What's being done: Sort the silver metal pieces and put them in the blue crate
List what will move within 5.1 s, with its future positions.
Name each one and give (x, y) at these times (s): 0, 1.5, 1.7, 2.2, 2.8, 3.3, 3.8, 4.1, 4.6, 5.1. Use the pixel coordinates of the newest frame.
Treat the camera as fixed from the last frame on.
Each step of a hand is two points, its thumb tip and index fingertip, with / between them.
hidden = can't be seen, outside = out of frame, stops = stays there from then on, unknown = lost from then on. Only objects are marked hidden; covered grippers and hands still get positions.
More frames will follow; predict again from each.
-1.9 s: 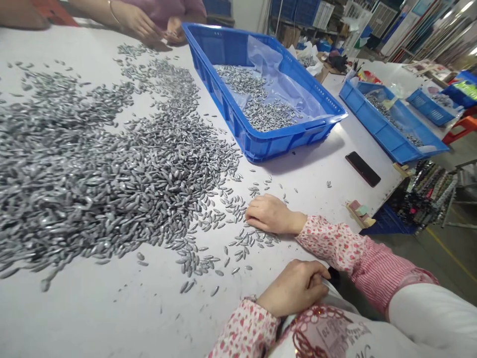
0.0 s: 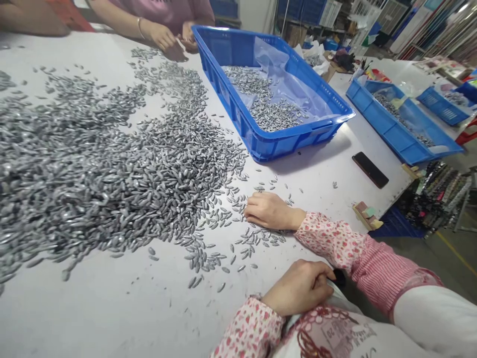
right hand: (246, 217)/(250, 217) (245, 217)/(245, 216) (242, 221)/(246, 221) (245, 208)/(245, 209) (243, 214)/(246, 215) (236, 210)/(240, 210) (244, 216)/(249, 215) (250, 198)/(252, 200) (282, 183)/(279, 185) (275, 197)/(275, 198)

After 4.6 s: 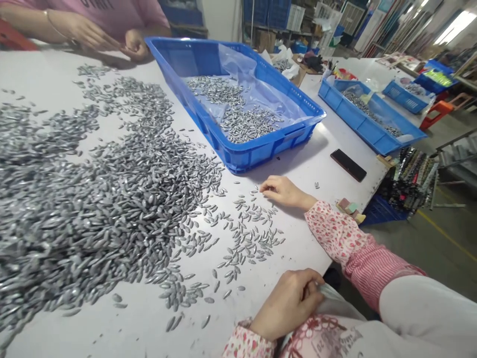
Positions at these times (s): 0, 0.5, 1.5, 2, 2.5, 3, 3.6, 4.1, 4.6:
right hand: (264, 193)/(262, 194) (259, 208)/(260, 209) (263, 204)/(265, 203) (258, 200)/(258, 200) (259, 199)/(259, 200) (251, 212)/(252, 210) (240, 204)/(243, 206) (252, 199)/(251, 198) (253, 205)/(254, 206)

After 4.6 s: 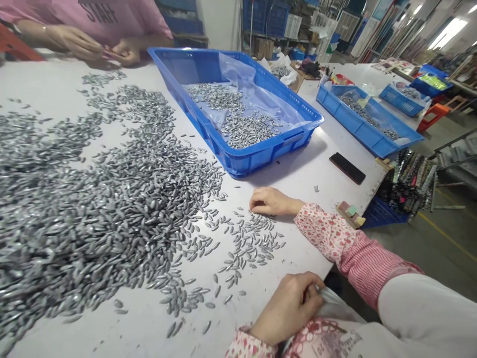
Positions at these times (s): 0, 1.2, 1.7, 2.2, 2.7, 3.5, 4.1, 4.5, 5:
left hand: (318, 302)/(328, 295) (320, 303)/(329, 296) (321, 304)/(331, 294) (324, 306)/(331, 293) (327, 306)/(331, 292) (323, 306)/(333, 296) (322, 305)/(331, 296) (320, 302)/(327, 293) (317, 298)/(325, 290)
right hand: (253, 210)/(253, 211) (249, 243)/(229, 231) (231, 253)/(217, 237) (217, 284)/(207, 270) (227, 319)/(206, 304) (253, 301)/(218, 261) (228, 264)/(233, 256) (230, 78)/(232, 96) (234, 105)/(238, 110)

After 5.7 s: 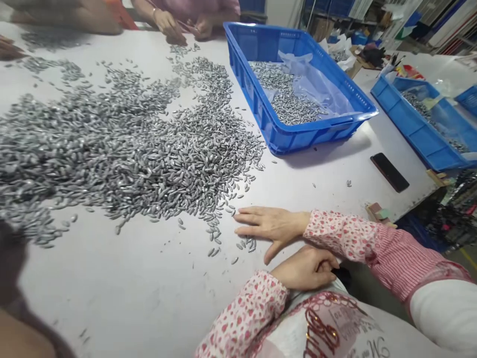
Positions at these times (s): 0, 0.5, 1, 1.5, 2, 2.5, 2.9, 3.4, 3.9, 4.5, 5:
left hand: (334, 282)/(342, 274) (337, 289)/(344, 279) (335, 284)/(341, 274) (332, 281)/(340, 273) (329, 279)/(337, 273) (324, 272)/(332, 264) (323, 263)/(323, 253) (331, 267)/(333, 257) (341, 266)/(346, 260) (337, 267)/(347, 263) (335, 251)/(328, 257)
right hand: (265, 266)/(237, 230) (233, 243)/(243, 236) (274, 68)/(279, 82) (261, 224)/(256, 211) (260, 229)/(260, 230) (280, 92)/(279, 83) (207, 164)/(201, 149) (222, 197)/(215, 200) (278, 173)/(270, 175) (299, 183)/(281, 178) (309, 177)/(298, 177)

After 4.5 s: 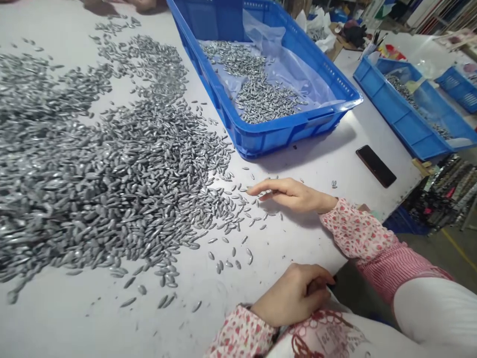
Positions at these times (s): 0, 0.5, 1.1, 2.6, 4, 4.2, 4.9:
left hand: (326, 297)/(337, 290) (323, 277)/(315, 285) (336, 303)/(322, 305) (324, 290)/(318, 294) (321, 292)/(319, 298) (315, 292)/(320, 301) (318, 286)/(322, 290)
right hand: (274, 199)/(249, 197) (286, 190)/(272, 191) (277, 199)/(269, 195) (298, 209)/(265, 206) (323, 221)/(318, 212) (325, 222)/(318, 216) (339, 187)/(334, 183)

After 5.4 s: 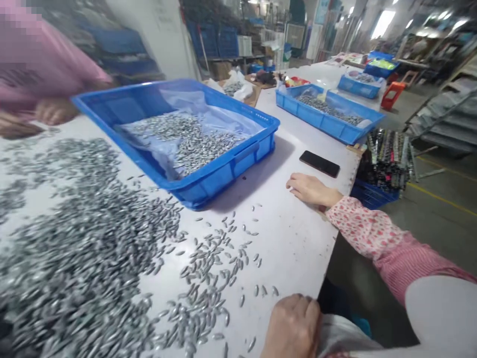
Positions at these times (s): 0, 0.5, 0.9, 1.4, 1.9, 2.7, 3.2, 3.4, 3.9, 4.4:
left hand: (312, 313)/(318, 323) (318, 316)/(316, 323) (320, 313)/(315, 322) (320, 311)/(316, 320) (320, 314)/(316, 321) (325, 312)/(315, 318) (324, 311)/(316, 313) stops
right hand: (289, 191)/(286, 193) (235, 261)/(229, 261) (211, 263)/(202, 268) (241, 210)/(236, 211) (232, 222)/(225, 222) (127, 326)/(102, 314) (188, 275)/(183, 284) (207, 248)/(201, 253) (208, 264)/(185, 282) (238, 303)/(239, 308)

